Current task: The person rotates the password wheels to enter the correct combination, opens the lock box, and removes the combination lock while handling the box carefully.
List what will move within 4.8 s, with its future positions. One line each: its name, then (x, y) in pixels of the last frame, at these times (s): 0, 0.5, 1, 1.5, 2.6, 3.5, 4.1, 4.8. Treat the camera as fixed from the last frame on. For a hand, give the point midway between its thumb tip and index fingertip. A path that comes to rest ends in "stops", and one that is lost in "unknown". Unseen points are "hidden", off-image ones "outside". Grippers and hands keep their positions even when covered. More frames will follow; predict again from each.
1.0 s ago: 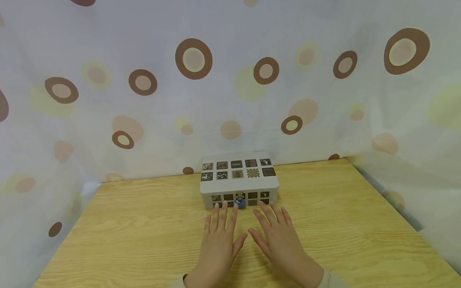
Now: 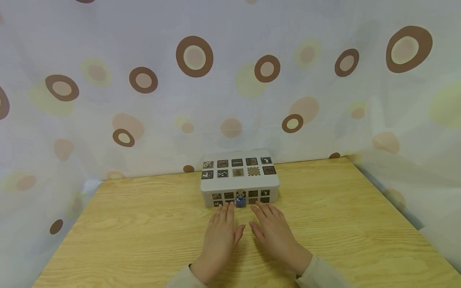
left hand: (242, 211) (243, 207) (241, 206) (240, 204) (241, 201) stops
right hand: (255, 211) (254, 208) (254, 206) (253, 204) (253, 202) stops

